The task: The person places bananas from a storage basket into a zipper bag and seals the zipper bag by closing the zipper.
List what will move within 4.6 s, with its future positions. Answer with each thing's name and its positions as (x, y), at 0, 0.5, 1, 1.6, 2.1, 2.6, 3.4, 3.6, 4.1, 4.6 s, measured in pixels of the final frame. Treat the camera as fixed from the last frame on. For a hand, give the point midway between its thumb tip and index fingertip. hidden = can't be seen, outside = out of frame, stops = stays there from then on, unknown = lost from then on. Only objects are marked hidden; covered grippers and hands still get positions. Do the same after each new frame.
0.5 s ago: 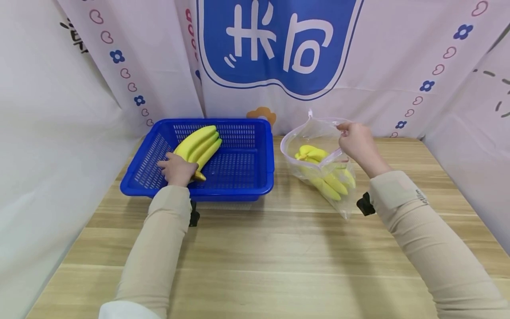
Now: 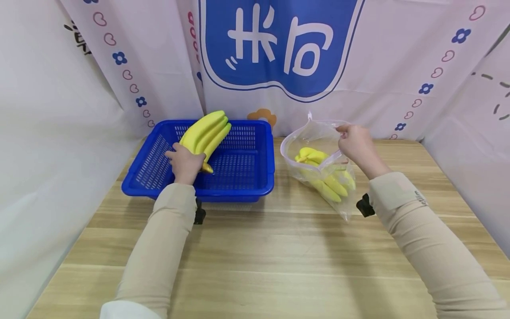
yellow banana bunch: (204, 136) (227, 123) (257, 120) (278, 124) (287, 131) (296, 133) (293, 130) (293, 131) (296, 132) (298, 132)
left hand: (184, 149) (205, 136) (232, 130) (249, 131) (259, 133) (268, 133) (264, 132) (265, 132) (272, 135) (276, 134)

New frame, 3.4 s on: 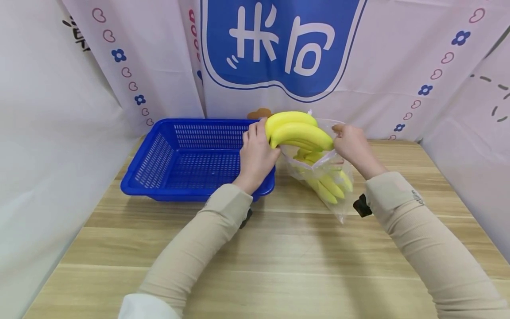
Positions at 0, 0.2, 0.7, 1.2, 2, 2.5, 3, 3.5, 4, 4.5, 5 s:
yellow banana bunch: (296, 130) (296, 131) (299, 132) (301, 132) (307, 139) (311, 141) (314, 141) (319, 137) (321, 141) (327, 148) (327, 148)
clear zipper bag: (321, 168) (321, 168) (325, 169) (327, 169) (328, 165) (328, 165) (327, 164) (327, 162) (327, 160) (323, 160) (326, 154)
left hand: (265, 132) (266, 132) (273, 134) (278, 134) (293, 149) (299, 149) (305, 146) (299, 139) (294, 134) (294, 139) (287, 137)
right hand: (329, 133) (328, 131) (328, 130) (326, 130) (324, 129) (323, 128) (319, 129) (320, 124) (324, 120) (325, 122) (332, 116)

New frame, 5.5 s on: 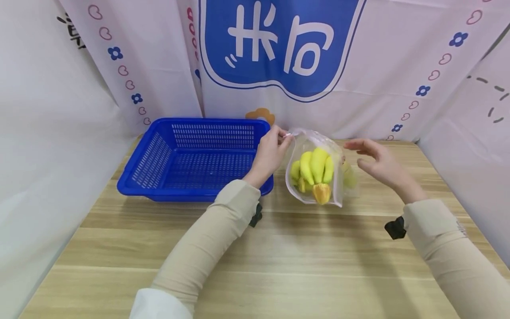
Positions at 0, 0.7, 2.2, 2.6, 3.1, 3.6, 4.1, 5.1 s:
yellow banana bunch: (317, 167) (317, 167) (319, 128) (320, 124) (320, 122) (312, 124) (319, 134) (319, 134)
clear zipper bag: (319, 167) (317, 161) (313, 143) (313, 146) (313, 146) (313, 142) (314, 143) (316, 146)
yellow banana bunch: (301, 176) (301, 176) (309, 163) (311, 166) (310, 166) (307, 167) stops
left hand: (282, 137) (279, 136) (267, 119) (261, 119) (262, 117) (263, 117) (270, 116) (272, 117)
right hand: (342, 152) (335, 153) (346, 130) (352, 123) (349, 119) (363, 107) (309, 98) (272, 120)

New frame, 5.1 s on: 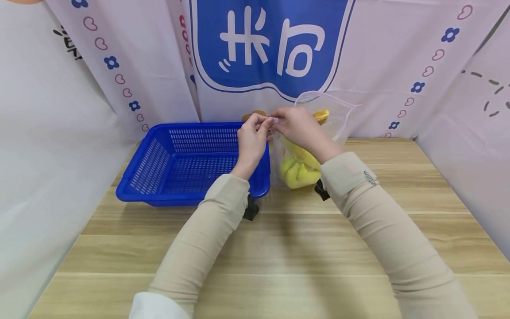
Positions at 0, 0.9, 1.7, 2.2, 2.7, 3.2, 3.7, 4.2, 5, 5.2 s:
right hand: (265, 122) (278, 124) (278, 122) (282, 121) (295, 119) (305, 116) (305, 116) (311, 115) (313, 113) (316, 113)

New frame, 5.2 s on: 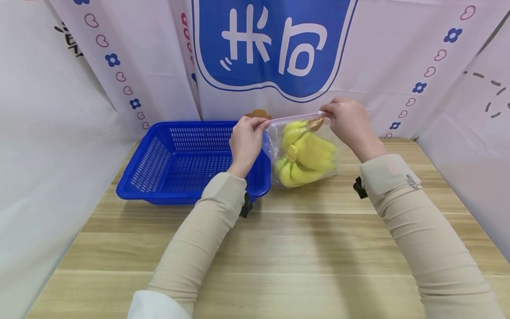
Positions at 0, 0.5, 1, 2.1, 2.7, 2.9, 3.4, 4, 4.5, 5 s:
yellow banana bunch: (297, 134) (297, 134) (297, 134) (297, 134) (297, 134) (297, 134) (297, 134) (294, 126) (298, 124) (304, 124)
left hand: (261, 121) (259, 122) (260, 123) (258, 123) (256, 122) (254, 127) (251, 127) (269, 139) (279, 151) (284, 154)
right hand: (318, 112) (323, 110) (331, 109) (346, 108) (353, 108) (352, 107) (343, 116) (337, 128) (329, 133) (327, 142)

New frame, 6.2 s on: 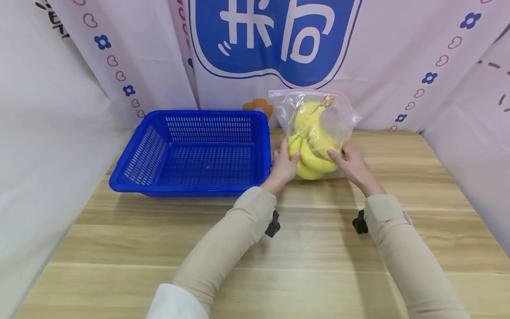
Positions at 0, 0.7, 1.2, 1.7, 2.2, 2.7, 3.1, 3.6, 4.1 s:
yellow banana bunch: (310, 120) (321, 134) (320, 135) (320, 133) (331, 135) (337, 139) stops
clear zipper bag: (314, 134) (318, 140) (320, 144) (322, 144) (335, 145) (340, 149) stops
yellow banana bunch: (309, 160) (313, 167) (313, 168) (319, 169) (331, 170) (335, 173) stops
left hand: (286, 143) (290, 146) (288, 148) (293, 150) (304, 153) (308, 154) (307, 155) stops
right hand: (326, 147) (332, 148) (333, 149) (337, 146) (350, 145) (357, 146) stops

